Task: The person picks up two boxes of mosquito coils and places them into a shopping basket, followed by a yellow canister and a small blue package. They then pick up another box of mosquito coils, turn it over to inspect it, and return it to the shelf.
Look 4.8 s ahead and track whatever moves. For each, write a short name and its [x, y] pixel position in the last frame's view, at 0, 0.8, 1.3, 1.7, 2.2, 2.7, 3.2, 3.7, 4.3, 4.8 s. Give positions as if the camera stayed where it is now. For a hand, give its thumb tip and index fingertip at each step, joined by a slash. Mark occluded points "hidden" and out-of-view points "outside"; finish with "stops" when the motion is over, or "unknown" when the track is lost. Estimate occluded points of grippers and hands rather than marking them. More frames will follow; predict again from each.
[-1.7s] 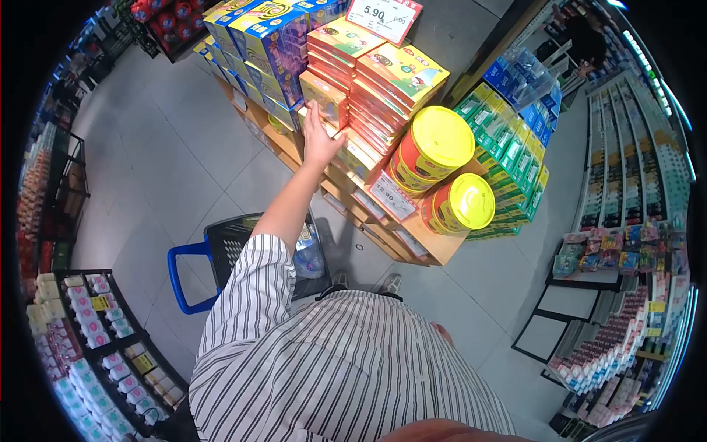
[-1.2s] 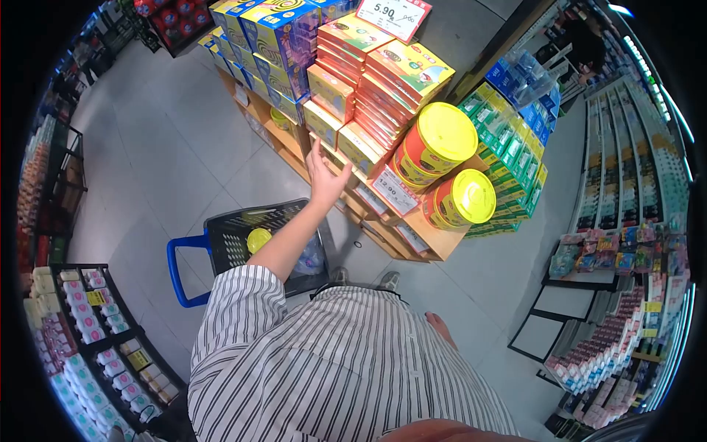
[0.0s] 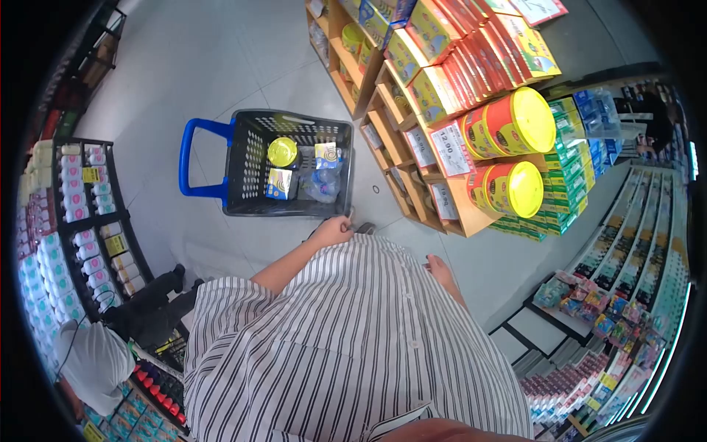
left hand: [352, 235]/[348, 226] [377, 232]/[374, 222] [330, 186]/[328, 178] [325, 182]/[323, 177] [413, 55]/[417, 43] [412, 91]/[425, 68] [428, 114]/[449, 99] [398, 147]/[395, 145] [299, 183]/[296, 180] [200, 227]/[195, 211]
right hand: [430, 254]/[427, 258] [451, 258]/[436, 257] [411, 252]/[409, 257] [405, 257]/[405, 262] [386, 281]/[387, 285] [375, 288]/[377, 289] [380, 285]/[380, 285] [385, 284]/[384, 284] [397, 292]/[400, 287] [399, 289]/[403, 285]

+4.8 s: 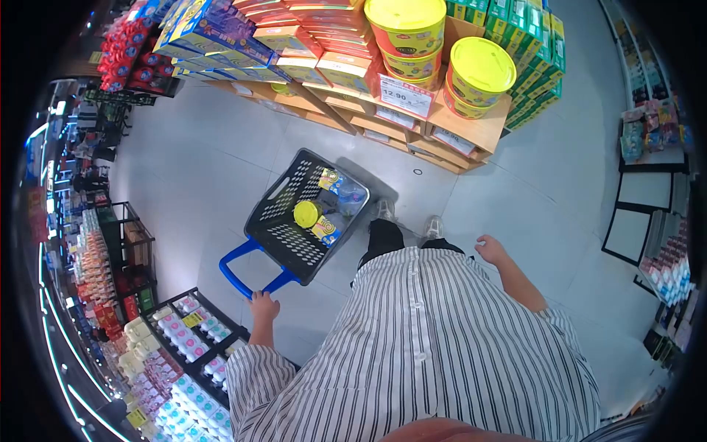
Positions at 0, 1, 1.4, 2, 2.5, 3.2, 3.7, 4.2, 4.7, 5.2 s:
black shopping basket with blue handle: [309, 215] [309, 215] [309, 215] [309, 215] [309, 215] [260, 183] [269, 187] stops
left hand: [277, 303]/[267, 294] [258, 301]/[258, 295] [268, 307]/[268, 302] [286, 293]/[283, 291] [276, 255]/[274, 253] [258, 177]/[253, 178] [263, 202]/[260, 199] stops
right hand: [477, 246]/[479, 239] [461, 274]/[466, 270] [451, 243]/[456, 238] [437, 258]/[444, 252] [399, 222]/[408, 215] [341, 111]/[344, 91] [347, 95]/[357, 85] [343, 91]/[356, 90] [339, 91]/[355, 93] [330, 90]/[341, 91]

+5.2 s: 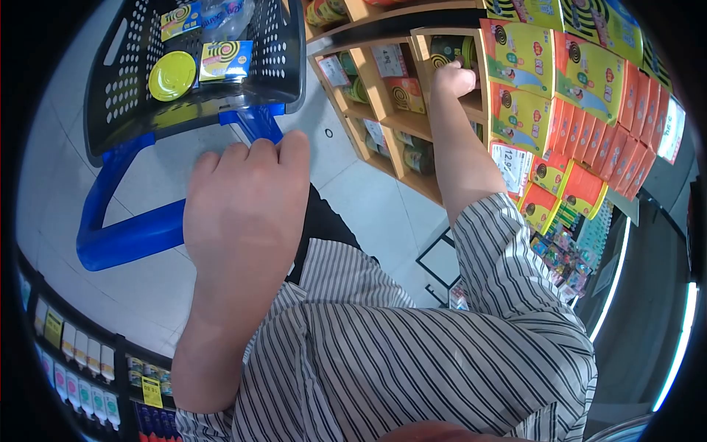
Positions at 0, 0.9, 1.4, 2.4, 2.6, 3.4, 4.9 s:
black shopping basket with blue handle: [194, 66] [195, 69] [198, 63] [199, 42] [197, 31] outside outside
left hand: [274, 175]/[278, 161] [276, 180]/[276, 184] [273, 171]/[281, 163] [246, 198]/[202, 195] [255, 173]/[208, 162] unknown
right hand: [462, 57]/[460, 67] [345, 184]/[360, 165] [344, 196]/[345, 198] [329, 190]/[331, 191] [329, 175]/[330, 177] outside/[365, 1] outside

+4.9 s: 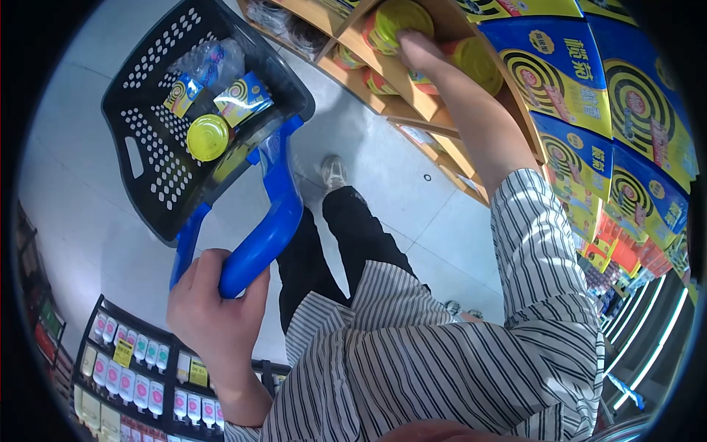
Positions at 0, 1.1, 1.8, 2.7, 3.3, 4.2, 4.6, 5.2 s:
black shopping basket with blue handle: [207, 116] [220, 125] [210, 123] [210, 131] [206, 128] [221, 129] [214, 135] [174, 125]
yellow and red canister with yellow lid: [464, 64] [458, 69] [458, 71] [450, 71] [449, 71] [465, 71] [466, 77] [468, 77]
left hand: [253, 263]/[229, 269] [259, 263]/[233, 272] [254, 269]/[229, 274] [253, 268]/[229, 271] [255, 268]/[230, 273] [252, 272]/[227, 266] [254, 275]/[228, 269] [257, 278]/[230, 276]
right hand: [403, 46]/[403, 42] [461, 91]/[470, 85] [466, 94]/[474, 86] [446, 51]/[461, 53] [444, 40]/[463, 47] [426, 83]/[417, 63] [431, 87]/[422, 73] [435, 91]/[421, 68]

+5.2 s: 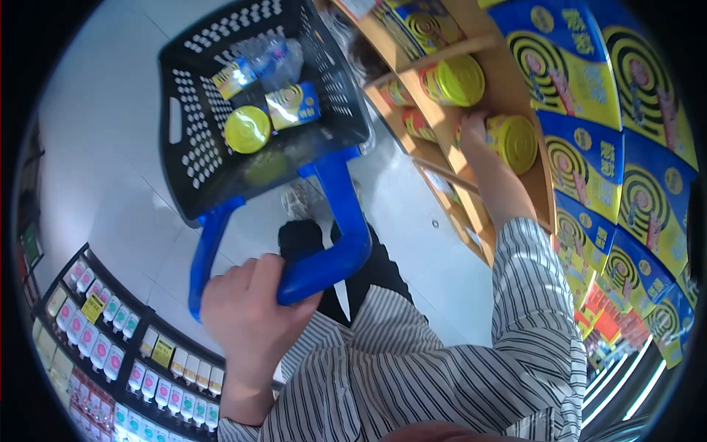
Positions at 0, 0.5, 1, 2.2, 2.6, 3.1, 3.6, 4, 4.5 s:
black shopping basket with blue handle: [262, 108] [261, 88] [258, 88] [242, 57] [209, 42] [187, 8] outside outside outside
left hand: [300, 281]/[279, 274] [318, 308]/[277, 294] [340, 323]/[295, 288] [231, 89]/[223, 98] [169, 8]/[168, 13] unknown
right hand: [469, 148]/[462, 124] [436, 216]/[438, 180] [463, 277]/[471, 243] [403, 216]/[406, 210] [381, 173]/[385, 170] [265, 165]/[282, 167] [224, 173]/[249, 173] [241, 150]/[257, 151] [220, 138]/[228, 143]

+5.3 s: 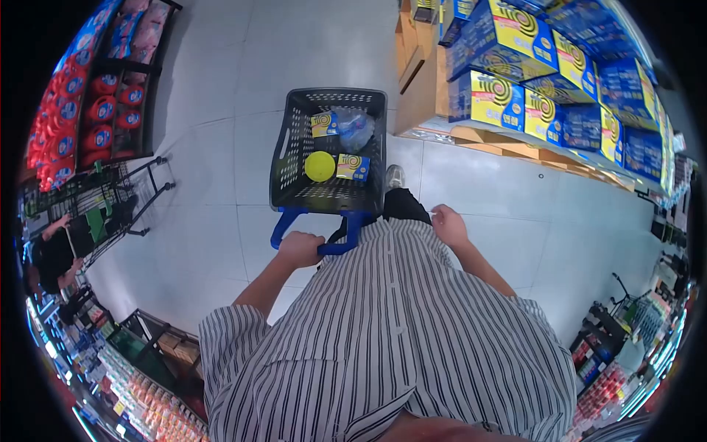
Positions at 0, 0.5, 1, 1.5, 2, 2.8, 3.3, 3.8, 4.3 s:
blue and yellow mosquito coil box: [352, 168] [346, 161] [344, 159] [349, 157] [470, 189] [602, 56] [585, 47] [577, 44] [587, 52]
left hand: [322, 253]/[317, 249] [321, 246]/[320, 246] [328, 239]/[321, 243] [340, 250]/[335, 232] [465, 231]/[453, 149] [628, 106]/[613, 30] [610, 86]/[597, 28] [601, 84]/[590, 37] [411, 111]/[404, 111]
right hand: [434, 217]/[434, 211] [351, 175]/[349, 144] [348, 172]/[342, 143] [356, 187]/[360, 131] [510, 231]/[499, 163] [582, 234]/[591, 200] [578, 212]/[575, 196] [606, 196]/[604, 179] [530, 213]/[527, 211]

